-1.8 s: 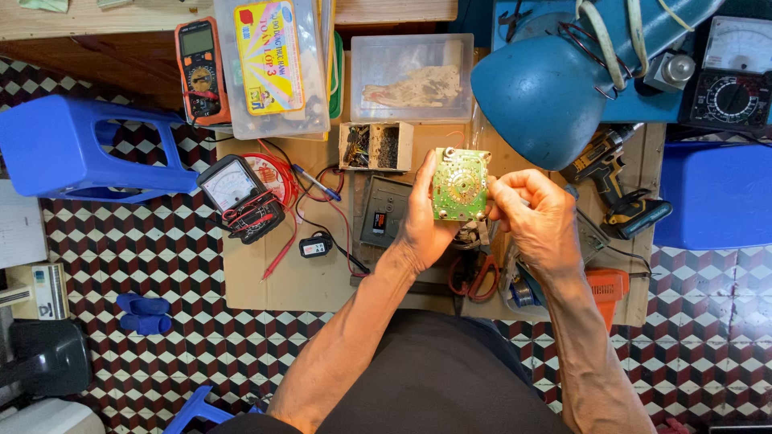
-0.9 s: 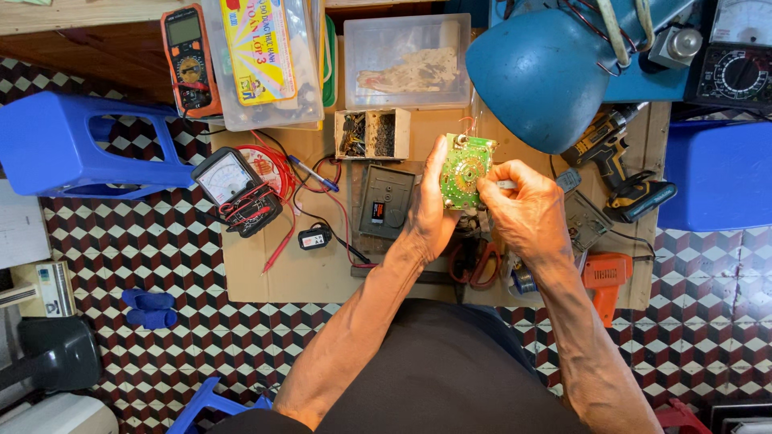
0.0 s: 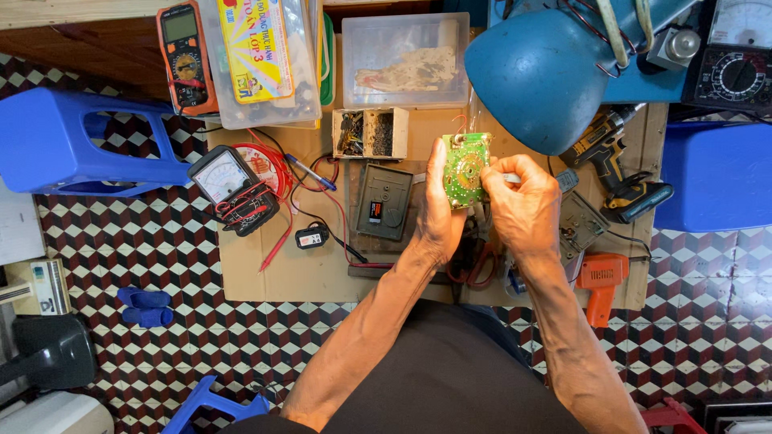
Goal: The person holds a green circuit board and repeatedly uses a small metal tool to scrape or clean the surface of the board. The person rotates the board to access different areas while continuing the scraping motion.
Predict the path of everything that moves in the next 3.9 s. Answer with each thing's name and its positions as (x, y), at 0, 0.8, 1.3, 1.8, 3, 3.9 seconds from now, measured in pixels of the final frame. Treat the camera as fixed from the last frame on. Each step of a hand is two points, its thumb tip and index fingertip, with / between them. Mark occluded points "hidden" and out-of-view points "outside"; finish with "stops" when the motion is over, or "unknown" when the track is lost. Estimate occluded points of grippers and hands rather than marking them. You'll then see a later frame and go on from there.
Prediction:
left hand: (432, 145)/(480, 143) (436, 148)/(481, 143) (434, 150)/(479, 143) (438, 148)/(481, 144) (430, 148)/(466, 148) (434, 155)/(469, 154)

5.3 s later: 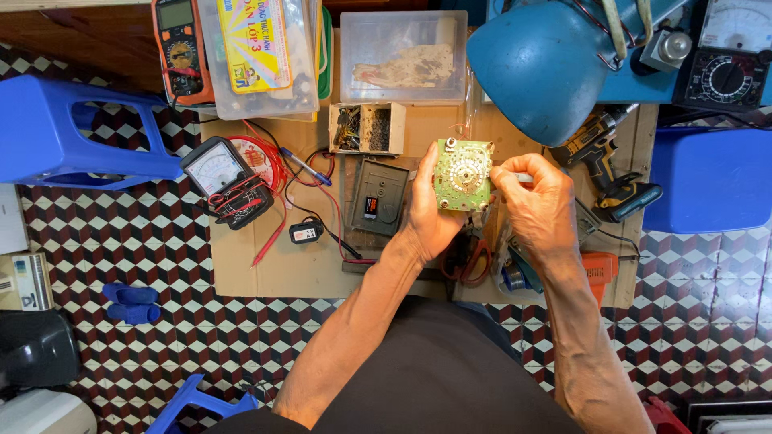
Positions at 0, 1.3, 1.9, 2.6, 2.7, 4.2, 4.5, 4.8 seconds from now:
green circuit board: (463, 175) (468, 176) (454, 177) (458, 180) (458, 181) (456, 176) (458, 186) (458, 190)
small metal scraping tool: (521, 177) (507, 188) (493, 184) (491, 184) hidden (498, 192) (498, 197) hidden
left hand: (432, 146)/(469, 145) (436, 148)/(477, 151) (474, 178)/(477, 172) (478, 181)/(486, 182) (481, 186)/(488, 180) (415, 153)/(473, 151) (439, 146)/(477, 160) (447, 129)/(486, 173)
right hand: (496, 172)/(496, 177) (485, 184)/(484, 190) (509, 189)/(499, 186) (501, 186)/(488, 182) (500, 184)/(487, 181) (476, 187)/(478, 190) (480, 197)/(486, 191) (484, 192)/(477, 188)

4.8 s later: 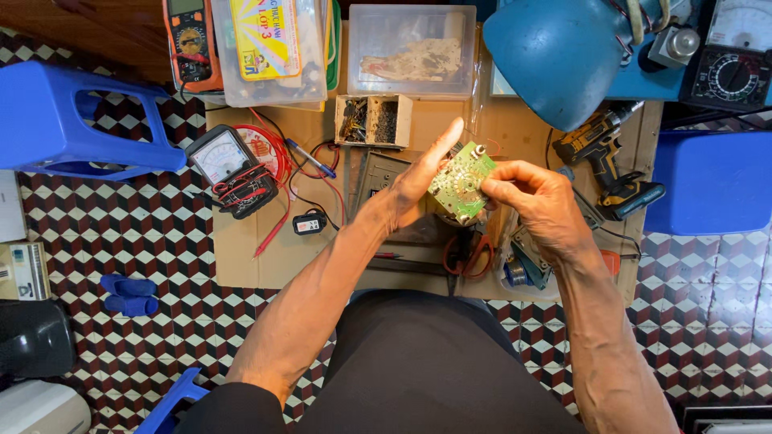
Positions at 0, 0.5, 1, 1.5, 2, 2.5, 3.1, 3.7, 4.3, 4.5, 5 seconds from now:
green circuit board: (463, 183) (493, 154) (484, 159) (488, 158) (486, 155) (488, 155) (491, 156) (493, 163) stops
left hand: (454, 121)/(491, 167) (458, 161)/(474, 158) (463, 169)/(475, 160) (472, 179)/(474, 176) (472, 178)/(472, 177) (475, 179)/(473, 181) (478, 180)/(476, 182) (474, 177)/(481, 172) (473, 174)/(481, 169) (474, 171)/(480, 165) (471, 170)/(475, 165)
right hand: (490, 185)/(482, 181) (511, 169)/(511, 166) (510, 165)/(513, 163) (491, 154)/(499, 157) (487, 155)/(491, 164) (490, 157)/(493, 165) (494, 159)/(497, 165) (492, 166)/(501, 170) (493, 167)/(500, 170) (491, 168)/(499, 175) (486, 172)/(494, 175)

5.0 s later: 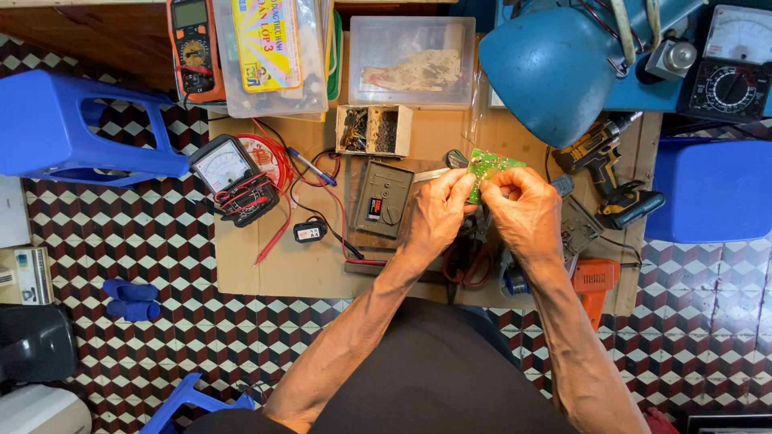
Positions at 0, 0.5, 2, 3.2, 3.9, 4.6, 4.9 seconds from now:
left hand: (471, 179)/(475, 174) (471, 175)/(477, 171) (477, 177)/(483, 168) (474, 176)/(482, 164) (476, 175)/(482, 162) (473, 169)/(480, 158) (472, 167)/(478, 154)

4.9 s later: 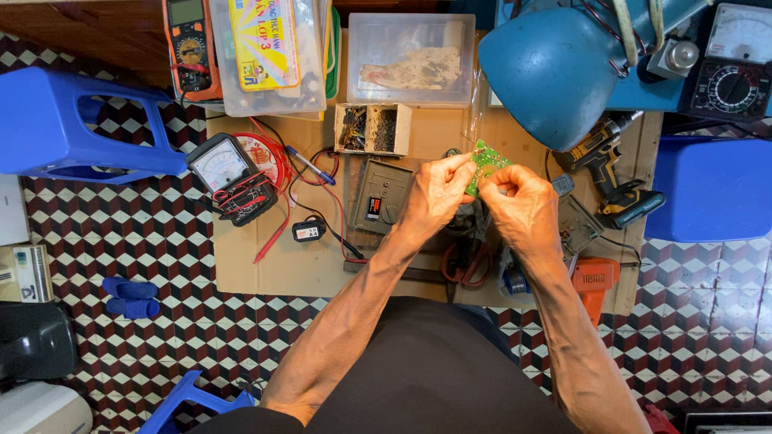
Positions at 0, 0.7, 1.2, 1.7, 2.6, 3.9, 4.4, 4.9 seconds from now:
left hand: (472, 166)/(477, 154) (473, 165)/(478, 153) (472, 164)/(476, 150) (474, 167)/(477, 154) (454, 160)/(469, 152) (471, 179)/(468, 152) (461, 182)/(467, 162) (458, 183)/(465, 165)
right hand: (484, 182)/(490, 186) (491, 174)/(495, 178) (491, 169)/(495, 172) (491, 166)/(494, 174) (543, 164)/(542, 161) (504, 171)/(503, 167) (502, 174)/(499, 171) (484, 178)/(491, 176)

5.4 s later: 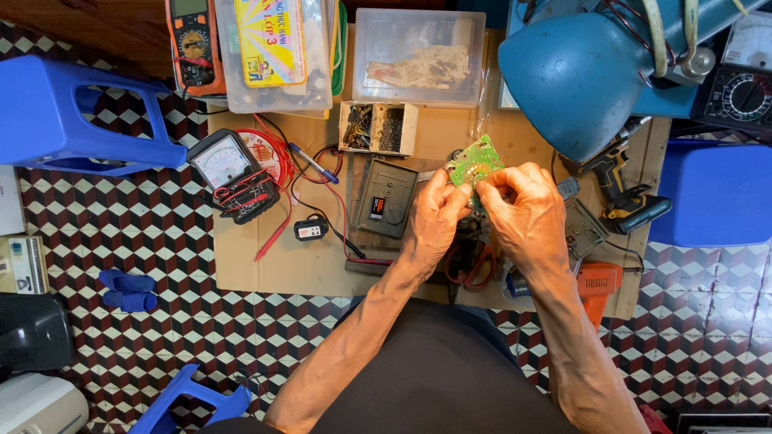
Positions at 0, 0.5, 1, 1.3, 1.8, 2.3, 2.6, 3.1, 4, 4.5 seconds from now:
green circuit board: (476, 170) (479, 167) (480, 166) (481, 166) (482, 172) (487, 173) (488, 174) (485, 175) (488, 162) (490, 163)
left hand: (467, 186)/(472, 173) (473, 189)/(470, 188) (470, 187)/(471, 172) (474, 188)/(474, 175) (471, 181)/(470, 164) (476, 178)/(475, 155) (476, 181)/(479, 161) (469, 181)/(479, 169) stops
right hand: (481, 186)/(491, 188) (485, 181)/(494, 185) (483, 184)/(491, 188) (485, 183)/(492, 185) (508, 172)/(514, 177) (516, 167)/(518, 172) (511, 171)/(515, 175) (501, 175)/(510, 179) (492, 172)/(498, 177) (493, 172)/(501, 176)

